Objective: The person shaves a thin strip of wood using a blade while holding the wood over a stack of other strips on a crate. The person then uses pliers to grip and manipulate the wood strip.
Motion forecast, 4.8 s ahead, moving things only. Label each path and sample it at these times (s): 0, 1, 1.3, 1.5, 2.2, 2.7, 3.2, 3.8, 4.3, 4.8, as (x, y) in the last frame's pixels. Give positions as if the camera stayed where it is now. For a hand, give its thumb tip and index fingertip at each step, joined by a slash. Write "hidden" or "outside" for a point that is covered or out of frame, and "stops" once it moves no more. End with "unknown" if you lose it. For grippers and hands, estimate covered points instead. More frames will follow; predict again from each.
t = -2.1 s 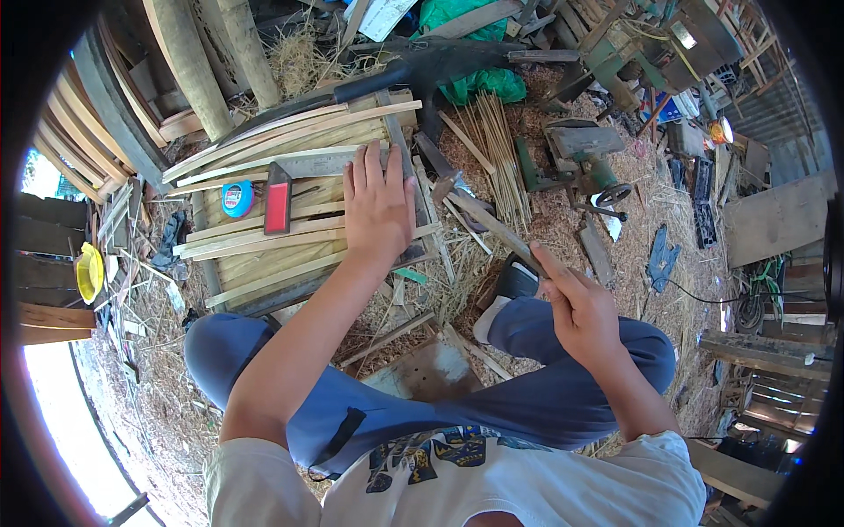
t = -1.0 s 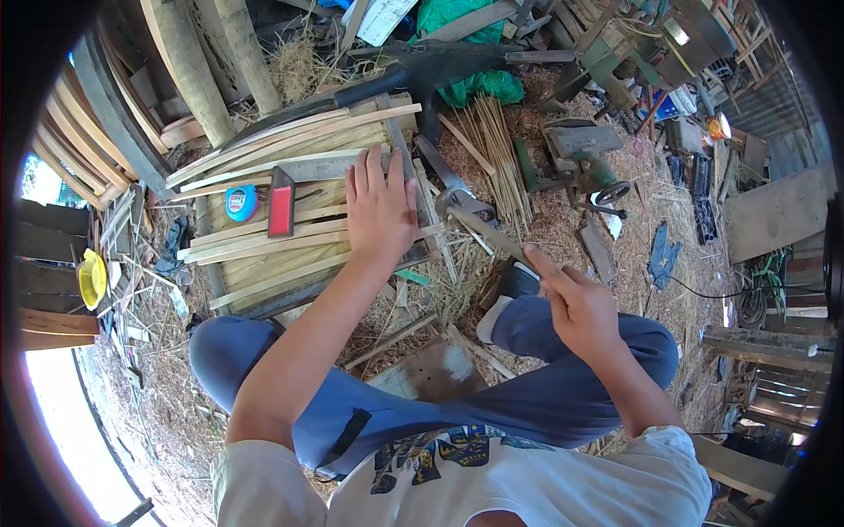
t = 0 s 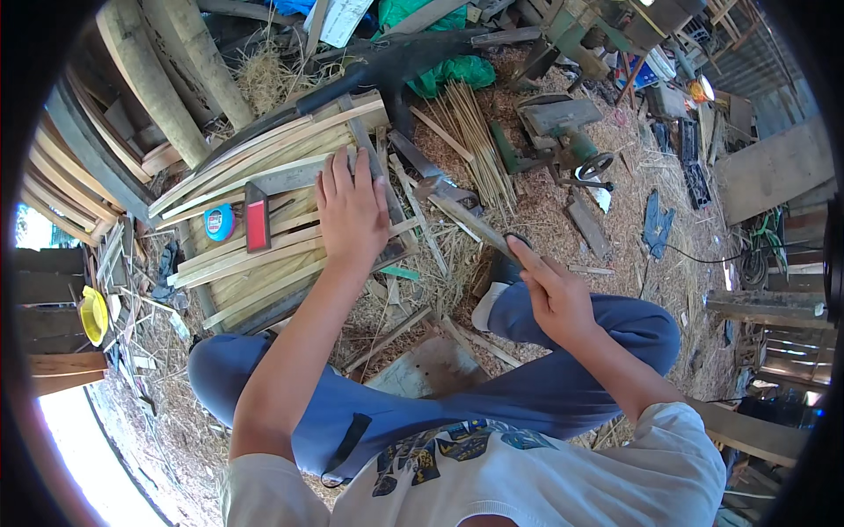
wooden-handled hammer: (476, 225) (464, 235) (464, 233) (466, 237) (467, 234) (464, 238) (467, 234) (474, 241) (486, 238) (477, 244)
right hand: (525, 274)/(510, 236) (521, 280)/(499, 241) (521, 278)/(499, 239) (523, 278)/(505, 239) (520, 279)/(500, 240) (523, 279)/(499, 241) (525, 278)/(502, 238) (528, 285)/(510, 251) (530, 284)/(517, 249) (527, 288)/(511, 255)

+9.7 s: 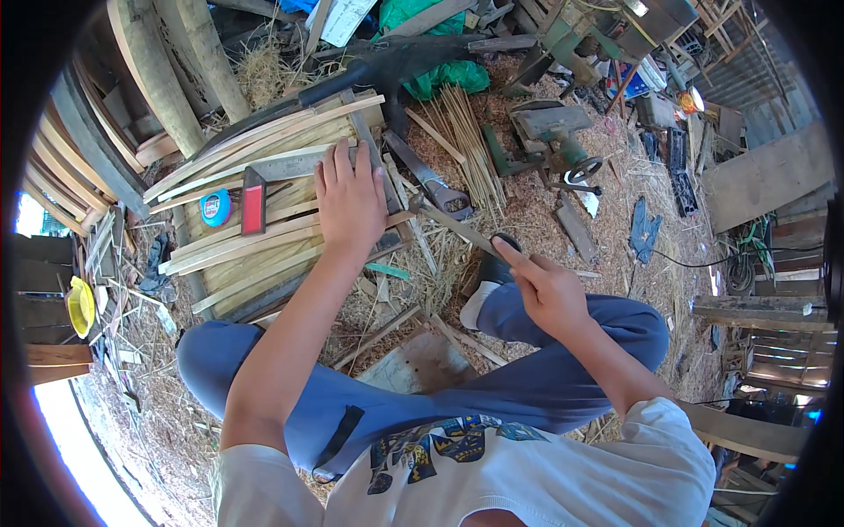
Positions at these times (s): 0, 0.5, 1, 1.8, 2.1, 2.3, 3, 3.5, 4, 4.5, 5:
wooden-handled hammer: (466, 232) (470, 228) (458, 183) (434, 168) (434, 157) (452, 148) (441, 163) (434, 163) (427, 157) (436, 166) (451, 192)
thin pale wood strip: (303, 257) (305, 257) (303, 256) (188, 167) (107, 240) (209, 237) (278, 253) (284, 264) (294, 269) (294, 273) (303, 264)
left hand: (376, 168)/(362, 139) (375, 165)/(361, 139) (312, 256)/(314, 238) (186, 233)/(181, 218) (115, 235)/(110, 225) (166, 248)/(163, 241) (244, 256)/(242, 262) (248, 267)/(248, 271) (257, 287)/(271, 286) (339, 265)/(340, 245) (353, 248)/(358, 232)
right hand: (518, 273)/(498, 238) (516, 267)/(502, 230) (506, 232)/(494, 190) (485, 215)/(477, 181) (474, 212)/(469, 203) (468, 205)/(465, 201) (462, 216)/(458, 211) (458, 220)/(452, 213) (451, 215)/(447, 216) (459, 220)/(458, 217) (489, 238)/(488, 226)

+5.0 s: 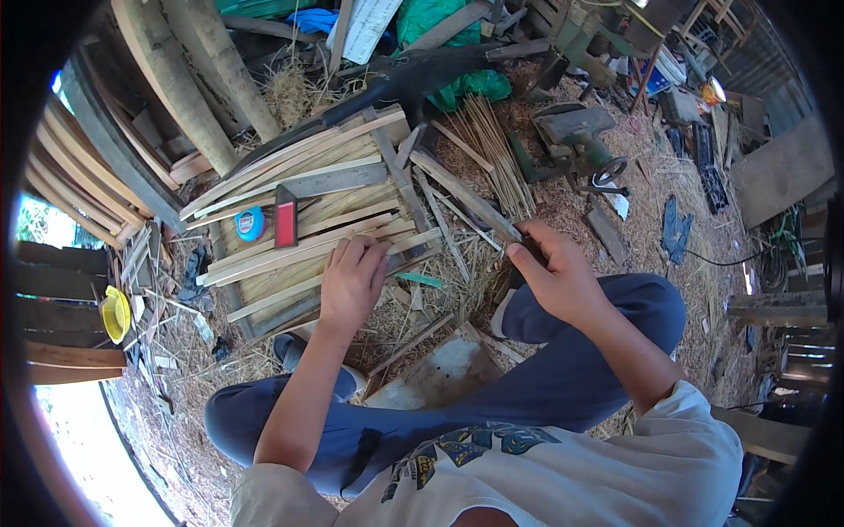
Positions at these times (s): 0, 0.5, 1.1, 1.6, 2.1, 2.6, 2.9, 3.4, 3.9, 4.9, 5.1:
wooden-handled hammer: (472, 202) (487, 212) (491, 240) (492, 236) (489, 233) (487, 233) (493, 229) (489, 234) (486, 241) (487, 242) (493, 234)
right hand: (510, 245)/(510, 233) (528, 257)/(531, 236) (542, 282)/(527, 249) (539, 278)/(525, 242) (539, 279)/(523, 240) (538, 278)/(521, 241) (542, 275)/(525, 240) (540, 275)/(523, 240) (535, 279)/(517, 246) (540, 280)/(526, 244) (540, 281)/(525, 245)

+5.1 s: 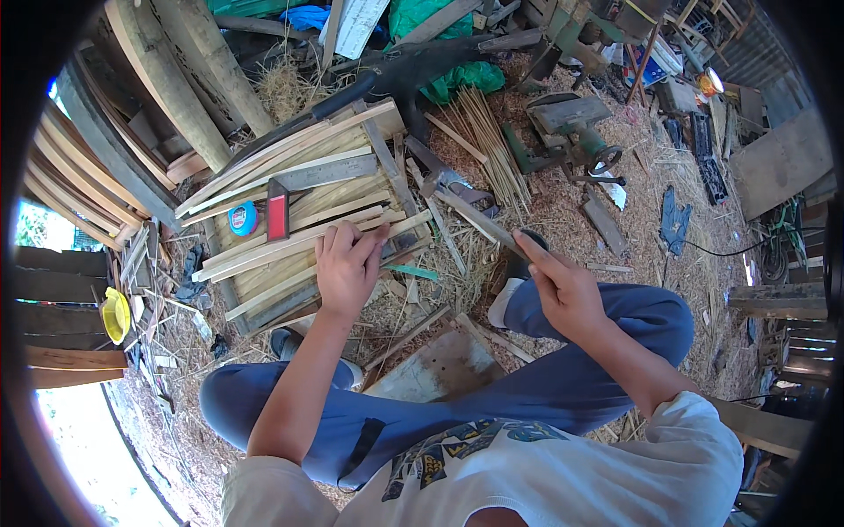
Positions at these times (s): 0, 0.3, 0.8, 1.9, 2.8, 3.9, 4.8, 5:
wooden-handled hammer: (483, 223) (481, 221) (484, 222) (481, 232) (359, 160) (317, 192) (328, 194) (328, 194)
thin pale wood strip: (328, 265) (328, 265) (329, 265) (328, 267) (177, 290) (223, 318) (295, 266) (307, 241)
left hand: (378, 240)/(383, 227) (378, 239)/(383, 226) (377, 240)/(383, 226) (379, 241)/(383, 228) (196, 234)/(195, 213) (259, 267)/(261, 254) (328, 258)/(336, 246) (332, 238)/(340, 225)
right hand: (532, 269)/(515, 232) (534, 267)/(520, 229) (532, 269)/(517, 230) (529, 268)/(509, 235) (426, 184)/(412, 151) (402, 182)/(389, 166) (436, 236)/(438, 235) (435, 232)/(439, 227)

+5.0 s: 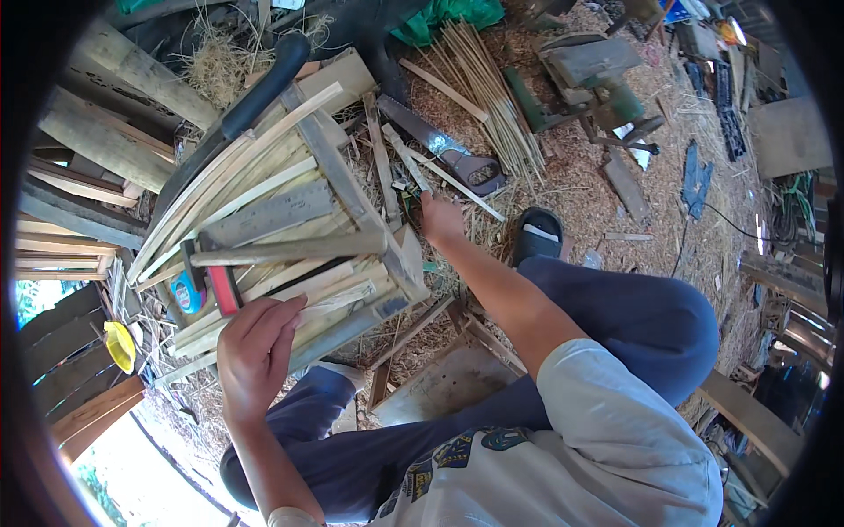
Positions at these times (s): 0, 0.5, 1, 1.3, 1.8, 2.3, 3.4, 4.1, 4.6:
thin pale wood strip: (261, 333) (260, 346) (258, 421) (255, 451) (244, 435) outside (165, 409) (177, 453) (179, 457)
pliers with green and yellow handles: (413, 202) (406, 200) (412, 191) (416, 187) (432, 43) outside (377, 208) (379, 215) (375, 214)
left hand: (291, 314)/(296, 297) (288, 324)/(292, 305) (280, 382)/(278, 366) (285, 417)/(283, 403) (266, 392)/(259, 371) (320, 519)/(287, 495) (183, 381)/(151, 345) (199, 430)/(158, 395) (201, 435)/(164, 403)
right hand: (423, 208)/(428, 200) (417, 197)/(418, 192) (419, 184)/(420, 172) (423, 193)/(430, 187) (438, 53)/(436, 67) (719, 48)/(682, 84) (405, 482)/(411, 395) (382, 491)/(341, 385) (372, 479)/(350, 388)

